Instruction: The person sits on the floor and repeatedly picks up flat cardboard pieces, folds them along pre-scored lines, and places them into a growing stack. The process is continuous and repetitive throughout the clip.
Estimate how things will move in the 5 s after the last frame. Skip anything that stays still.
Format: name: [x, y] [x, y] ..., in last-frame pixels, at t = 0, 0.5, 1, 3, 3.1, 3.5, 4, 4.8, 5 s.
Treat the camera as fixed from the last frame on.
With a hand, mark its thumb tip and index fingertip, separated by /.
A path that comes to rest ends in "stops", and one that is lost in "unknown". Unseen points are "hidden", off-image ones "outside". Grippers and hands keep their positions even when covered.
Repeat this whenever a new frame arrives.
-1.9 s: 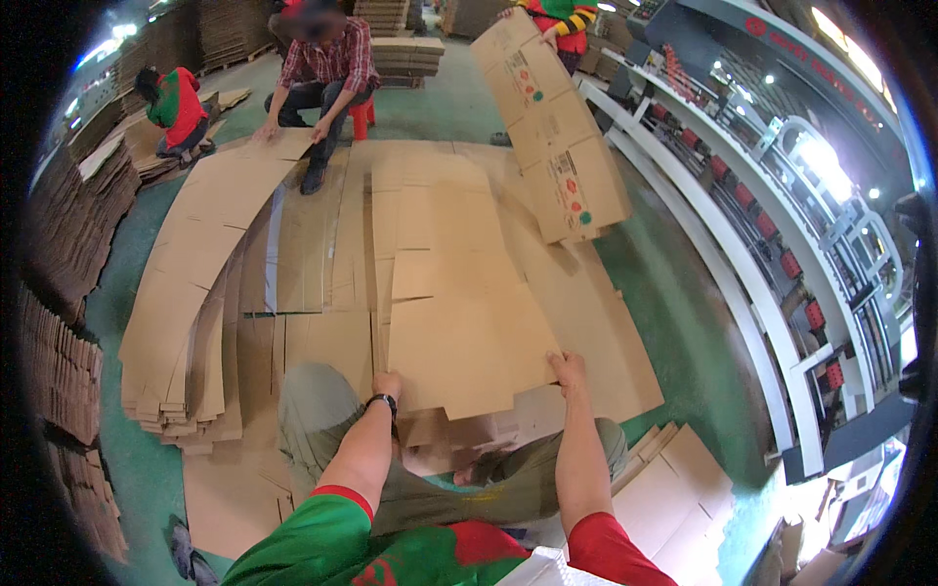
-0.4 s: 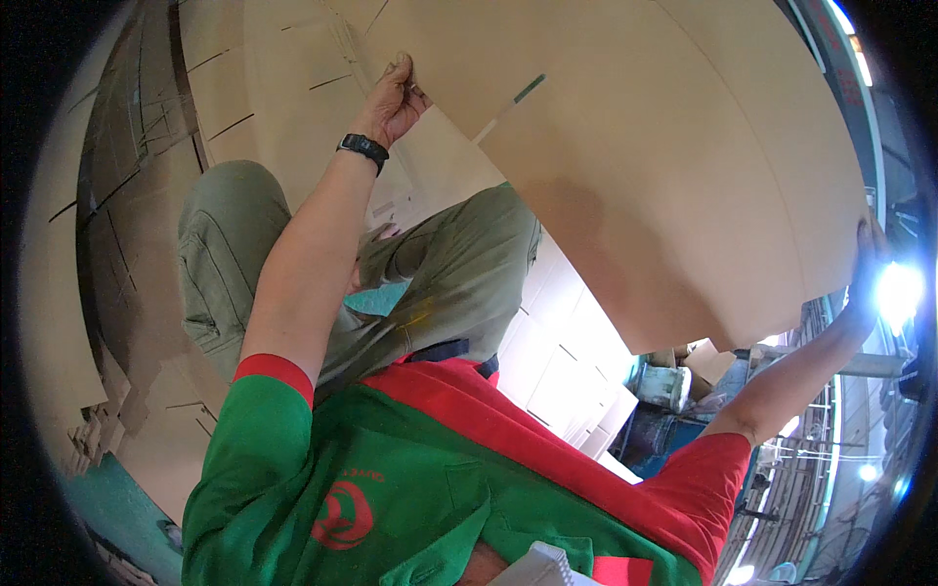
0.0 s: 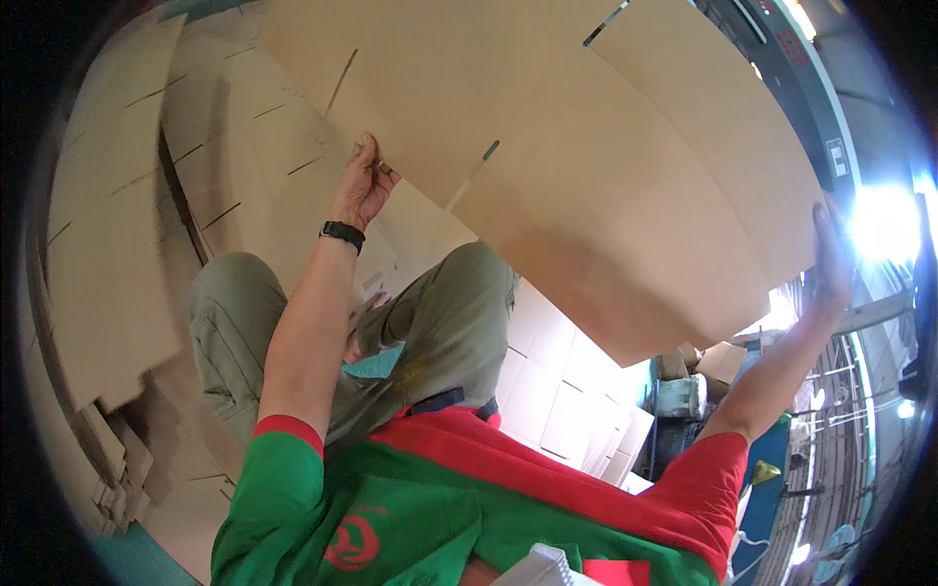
flat slotted brown cardboard sheet: [564, 146] [554, 112] [574, 138] [552, 351] [546, 340] [543, 281] stops
flat slotted brown cardboard sheet: hidden [246, 103] [246, 103] [246, 103] [295, 186] [291, 188] [280, 160] [257, 158] [255, 182]
left hand: [367, 134]/[383, 132] [398, 143]/[413, 143] [387, 148]/[412, 143] [208, 303]/[192, 295] [199, 295]/[192, 307] [248, 265]/[241, 277] [265, 265]/[259, 275] [260, 286]/[249, 291] [253, 238]/[235, 237]
right hand: [821, 207]/[813, 190] [831, 250]/[826, 231] [840, 284]/[832, 266] [599, 435]/[594, 440] [586, 449]/[590, 455] [579, 391]/[591, 392] [355, 215]/[363, 216] [349, 262]/[358, 263] [352, 272]/[360, 271]

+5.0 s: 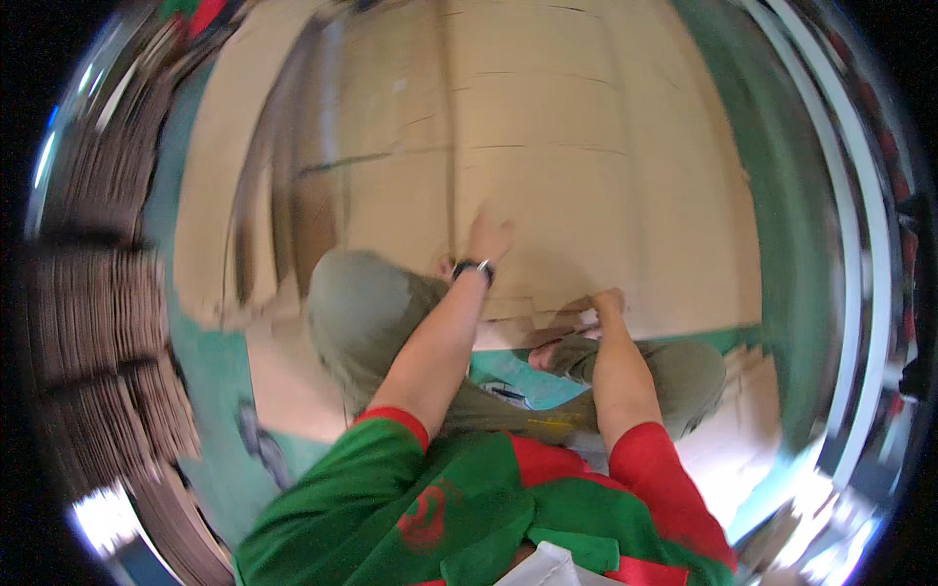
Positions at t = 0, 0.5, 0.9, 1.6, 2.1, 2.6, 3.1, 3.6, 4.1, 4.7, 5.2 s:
flat slotted brown cardboard sheet: [539, 161] [528, 196] stops
flat slotted brown cardboard sheet: [227, 146] [227, 146] [208, 223] [250, 193] [272, 159] [428, 94] [555, 165] [559, 172] [608, 167] [751, 206] [791, 187]
left hand: [513, 219]/[495, 204] [256, 257]/[254, 255] [231, 313]/[237, 317] [247, 265]/[231, 285] [280, 252]/[284, 248] [536, 153]/[545, 155] [545, 253]/[529, 241] [473, 258]/[468, 262] [543, 261]/[538, 270] [590, 255]/[588, 259] [576, 211]/[585, 222]
right hand: [590, 294]/[598, 298] [606, 245]/[610, 247] [611, 252]/[614, 252] [595, 274]/[601, 272] [526, 257]/[530, 251] [603, 139]/[575, 130] [624, 261]/[620, 262] [624, 273]/[629, 275] [721, 227]/[729, 232] [902, 269]/[899, 259] unknown

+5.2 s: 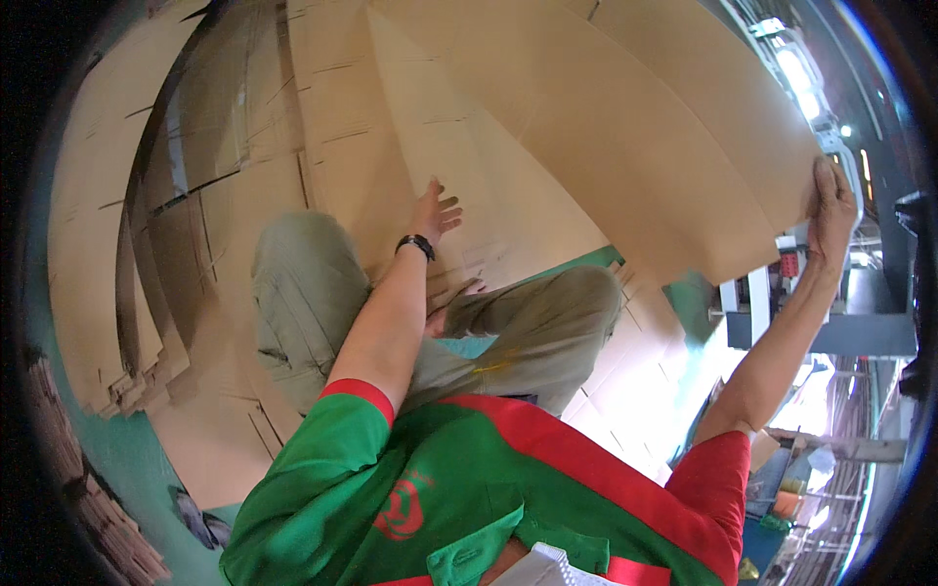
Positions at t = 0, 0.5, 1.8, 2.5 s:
flat slotted brown cardboard sheet: [630, 110] [664, 218] [633, 201] [593, 162]
left hand: [434, 176]/[442, 187] [460, 138]/[476, 137] [472, 106]/[476, 119] [377, 6]/[374, 18]
right hand: [823, 164]/[818, 156] [880, 376]/[876, 369] [836, 384]/[832, 370] [766, 268]/[758, 258]

